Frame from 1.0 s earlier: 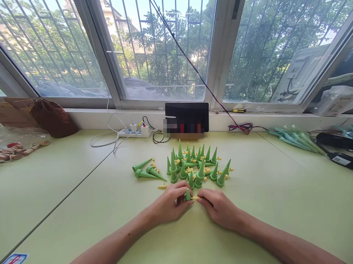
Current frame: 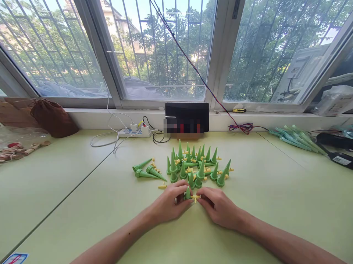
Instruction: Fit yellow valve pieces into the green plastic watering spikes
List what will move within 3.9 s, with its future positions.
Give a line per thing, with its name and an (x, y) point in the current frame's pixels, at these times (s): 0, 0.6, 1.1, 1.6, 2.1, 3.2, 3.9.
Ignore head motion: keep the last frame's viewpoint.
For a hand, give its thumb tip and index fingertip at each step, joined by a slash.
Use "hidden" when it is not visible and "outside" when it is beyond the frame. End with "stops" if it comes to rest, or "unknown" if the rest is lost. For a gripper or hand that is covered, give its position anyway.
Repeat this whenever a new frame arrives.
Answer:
left hand: (191, 200)/(190, 203) (190, 201)/(191, 203) (191, 202)/(190, 205) (188, 197)/(190, 194) (157, 162)/(158, 167) (159, 171)/(157, 175) (160, 172)/(159, 176)

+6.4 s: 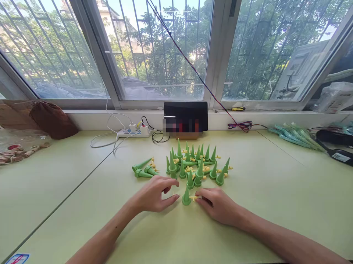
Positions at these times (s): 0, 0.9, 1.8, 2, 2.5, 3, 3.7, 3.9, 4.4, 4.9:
green watering spike with yellow valve: (186, 197) (189, 201) (189, 192) (190, 192) (191, 196) (189, 191) (191, 198) (192, 199) (188, 189) (190, 192)
left hand: (177, 196)/(178, 191) (188, 203)/(179, 208) (188, 198)/(178, 202) (188, 199)/(179, 203) (191, 201)/(184, 208) (188, 195)/(179, 202) (191, 200)/(191, 200) (191, 200)/(192, 201) (188, 194)/(179, 201) (190, 196)/(185, 204)
right hand: (198, 198)/(195, 203) (198, 200)/(207, 209) (197, 195)/(196, 197) (198, 195)/(197, 201) (199, 196)/(202, 208) (198, 193)/(196, 195) (200, 196)/(199, 203) (201, 196)/(204, 207) (199, 194)/(196, 195) (200, 194)/(197, 201)

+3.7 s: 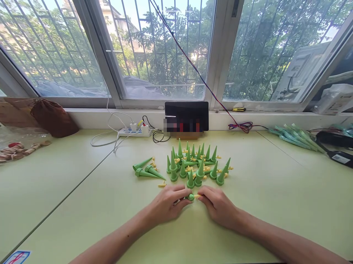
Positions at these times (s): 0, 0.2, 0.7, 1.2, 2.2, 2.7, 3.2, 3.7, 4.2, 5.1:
green watering spike with yellow valve: (191, 197) (192, 198) (189, 189) (190, 192) (189, 189) (190, 192) (193, 196) (189, 190) (190, 192) (191, 195)
left hand: (191, 199)/(191, 199) (191, 200)/(192, 200) (188, 193)/(179, 200) (190, 195)/(185, 203) (189, 195)/(180, 201) (191, 197)/(180, 204) (188, 195)/(195, 194) (190, 192)/(184, 198) (192, 193)/(187, 201) (192, 197)/(187, 204)
right hand: (200, 195)/(199, 202) (201, 195)/(204, 206) (199, 193)/(196, 194) (200, 194)/(197, 201) (199, 192)/(196, 191) (198, 197)/(195, 199) (200, 196)/(203, 208) (199, 194)/(194, 194) (199, 197)/(196, 199) (200, 198)/(202, 206)

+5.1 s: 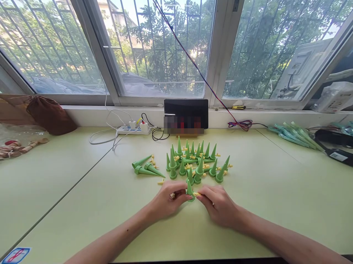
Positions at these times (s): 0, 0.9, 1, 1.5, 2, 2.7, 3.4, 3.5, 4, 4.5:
green watering spike with yellow valve: (190, 192) (190, 193) (190, 193) (190, 192) (190, 191) (188, 194) (186, 194) (186, 195) (186, 201) (186, 201)
left hand: (191, 194)/(186, 202) (192, 195)/(191, 198) (192, 196)/(191, 199) (192, 195)/(191, 199) (191, 196)/(183, 203) (189, 197)/(178, 203) (187, 193)/(174, 200) (186, 192)/(173, 200) (180, 184)/(177, 190) (176, 185)/(176, 191)
right hand: (199, 195)/(201, 204) (199, 195)/(201, 204) (200, 194)/(201, 204) (199, 194)/(200, 204) (198, 193)/(200, 203) (200, 188)/(205, 200) (199, 189)/(206, 201) stops

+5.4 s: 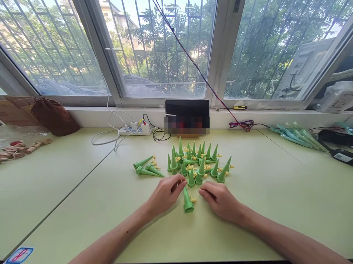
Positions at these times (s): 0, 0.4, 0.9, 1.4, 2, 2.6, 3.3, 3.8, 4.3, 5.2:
left hand: (184, 182)/(185, 186) (188, 191)/(190, 196) (189, 190)/(193, 193) (191, 191)/(194, 195) (191, 193)/(193, 197) (191, 193)/(193, 196) (190, 190)/(189, 197) (189, 191)/(187, 199) stops
right hand: (201, 189)/(203, 199) (200, 190)/(198, 193) (200, 191)/(195, 190) (199, 192)/(194, 195) (197, 195)/(195, 198) (198, 193)/(196, 196) (199, 191)/(198, 193) stops

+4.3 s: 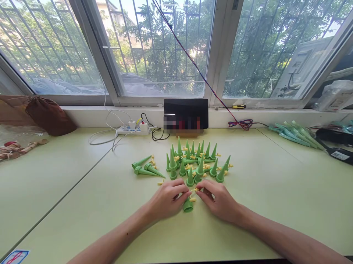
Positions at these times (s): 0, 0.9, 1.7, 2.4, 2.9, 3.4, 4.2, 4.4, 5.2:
green watering spike with yellow valve: (187, 202) (187, 202) (187, 202) (188, 202) (190, 203) (188, 199) (186, 196) (186, 196) (187, 192)
left hand: (189, 190)/(186, 199) (188, 191)/(186, 200) (189, 191)/(185, 200) (192, 197)/(184, 207) (192, 200)/(191, 204) (193, 209)/(191, 201) (191, 204)/(190, 196) (191, 205)/(190, 197) (189, 202)/(191, 193)

